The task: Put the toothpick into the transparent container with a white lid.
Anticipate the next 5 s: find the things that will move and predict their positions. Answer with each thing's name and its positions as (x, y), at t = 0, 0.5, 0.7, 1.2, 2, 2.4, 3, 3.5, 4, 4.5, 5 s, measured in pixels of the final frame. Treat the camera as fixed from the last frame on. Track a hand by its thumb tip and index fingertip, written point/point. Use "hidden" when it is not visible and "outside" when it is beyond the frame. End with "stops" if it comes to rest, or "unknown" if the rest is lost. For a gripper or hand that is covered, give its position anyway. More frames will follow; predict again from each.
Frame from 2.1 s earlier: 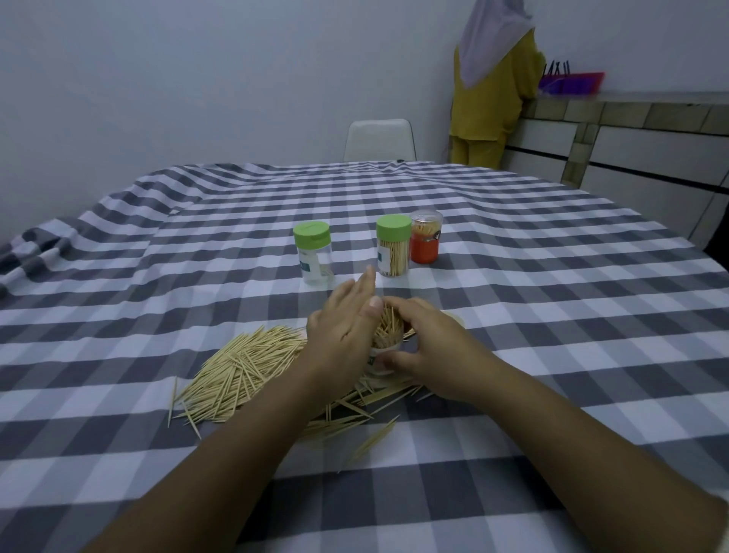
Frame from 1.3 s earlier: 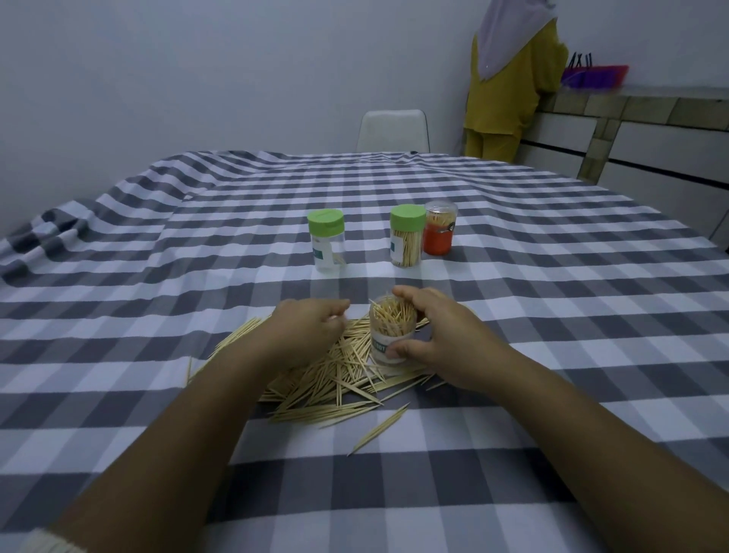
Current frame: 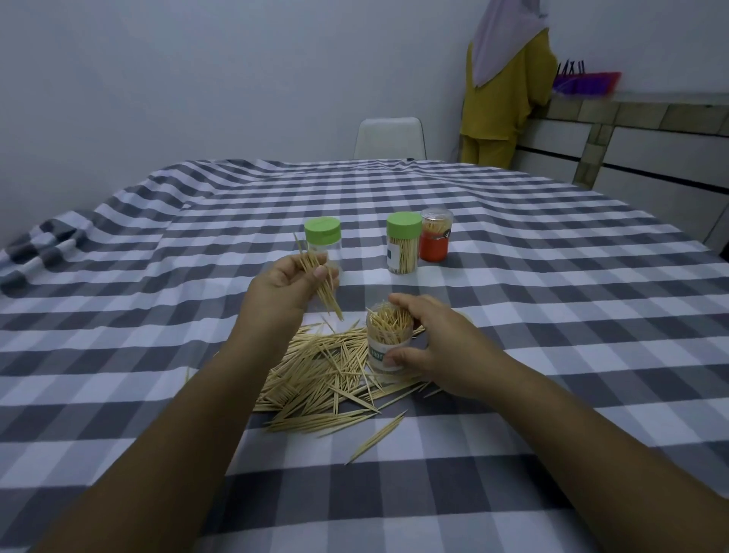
bunch of toothpicks: (319, 279) (339, 266) (368, 291) (385, 315) hidden hidden hidden hidden hidden hidden hidden
bunch of toothpicks: hidden hidden hidden hidden hidden hidden hidden hidden (333, 296) (369, 289) (392, 312)
left hand: (323, 268)/(331, 257) (337, 249)/(340, 237) (369, 272)/(374, 265) (381, 280)/(391, 276) (388, 301)/(398, 281) (362, 331)/(351, 288) (363, 326)/(358, 304) (335, 325)/(348, 308) (333, 283)/(339, 269) (370, 276)/(372, 263) (385, 289)/(394, 282)

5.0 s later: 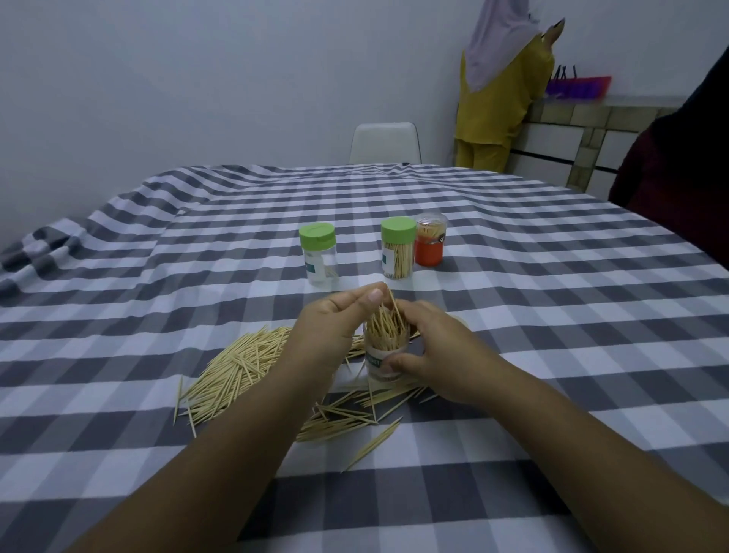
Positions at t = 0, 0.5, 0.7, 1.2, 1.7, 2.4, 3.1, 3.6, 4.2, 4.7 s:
bunch of toothpicks: hidden hidden hidden (345, 317) (322, 298) (335, 277) (366, 302) (376, 316) (383, 317) (385, 320)
left hand: (379, 295)/(388, 287) (342, 290)/(356, 287) (340, 355)/(342, 316) (336, 318)/(349, 309) (331, 292)/(337, 280) (339, 269)/(349, 263) (384, 304)/(388, 300) (360, 316)/(368, 306) (398, 356)/(383, 288) (392, 313)/(387, 258)

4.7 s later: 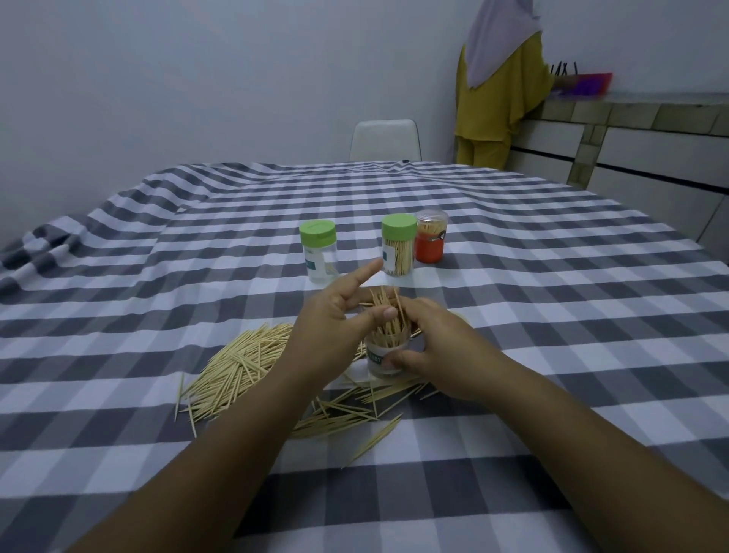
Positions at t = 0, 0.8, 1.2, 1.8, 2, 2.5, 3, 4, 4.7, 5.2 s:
bunch of toothpicks: hidden hidden hidden hidden hidden hidden hidden (332, 299) (324, 292) (341, 277)
left hand: (393, 309)/(387, 254) (388, 345)/(387, 291) (373, 316)/(388, 295) (380, 304)/(392, 294) (393, 307)/(401, 310) (385, 298)/(382, 315) (315, 341)/(324, 326) (325, 306)/(342, 299) (333, 289)/(346, 285) (350, 272)/(361, 268)

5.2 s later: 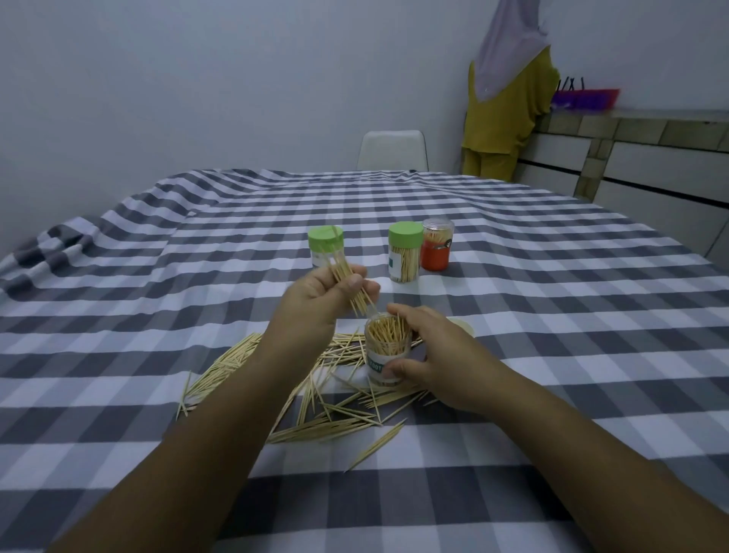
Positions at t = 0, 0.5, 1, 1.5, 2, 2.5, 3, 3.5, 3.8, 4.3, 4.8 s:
bunch of toothpicks: (349, 282) (366, 287) (381, 320) hidden hidden hidden hidden hidden hidden hidden hidden
bunch of toothpicks: hidden hidden hidden hidden hidden hidden (355, 315) (333, 297) (340, 275) (371, 296) (388, 319)
left hand: (357, 276)/(368, 273) (380, 285)/(388, 285) (391, 304)/(396, 300) (360, 287)/(369, 286) (337, 345)/(343, 316) (339, 342)/(346, 334) (330, 340)/(339, 326) (334, 283)/(348, 282) (339, 263)/(351, 257) (372, 280)/(385, 278) (394, 306)/(396, 298)

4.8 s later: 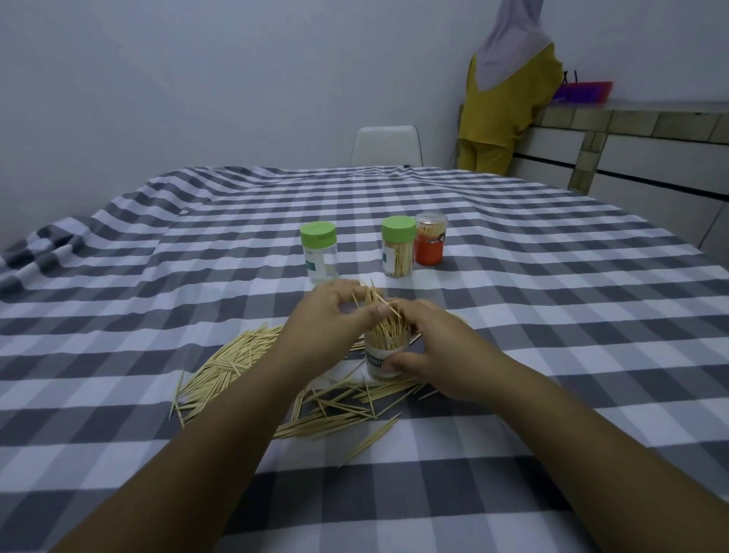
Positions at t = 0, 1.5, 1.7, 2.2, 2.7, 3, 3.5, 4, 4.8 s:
bunch of toothpicks: hidden hidden hidden hidden hidden hidden (310, 324) (300, 291) (363, 303)
left hand: (387, 300)/(389, 292) (384, 296)/(382, 284) (390, 303)/(393, 286) (386, 300)/(383, 302) (312, 334)/(308, 313) (282, 345)/(300, 321) (297, 324)/(310, 313) (305, 282)/(314, 275) (371, 296)/(373, 286)
right hand: (377, 356)/(371, 291) (377, 354)/(373, 288) (376, 352)/(371, 292) (383, 351)/(386, 283) (372, 360)/(372, 290) (367, 360)/(367, 290) stops

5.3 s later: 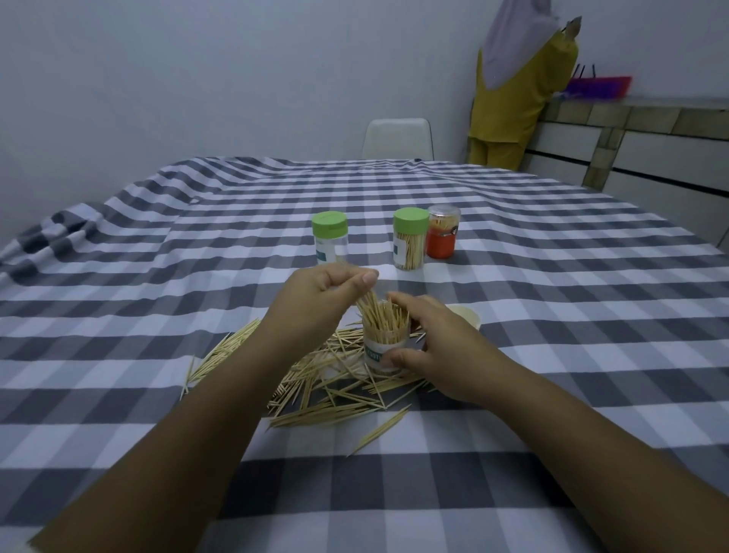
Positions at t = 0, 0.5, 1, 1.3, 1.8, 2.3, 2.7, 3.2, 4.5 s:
open clear toothpick container: (385, 341) (386, 342) (391, 342) (387, 342) (393, 339) (393, 337) (399, 336) stops
left hand: (373, 272)/(381, 270) (391, 293)/(396, 252) (412, 297)/(405, 268) (396, 301)/(382, 269) (408, 309)/(381, 267) (390, 295)/(394, 269) (366, 286)/(377, 265) (339, 325)/(349, 317) (331, 335)/(344, 320)
right hand: (378, 349)/(379, 280) (376, 349)/(373, 289) (377, 348)/(373, 297) (380, 347)/(379, 281) (385, 340)/(390, 274) (382, 341)/(387, 276) (391, 349)/(391, 280) stops

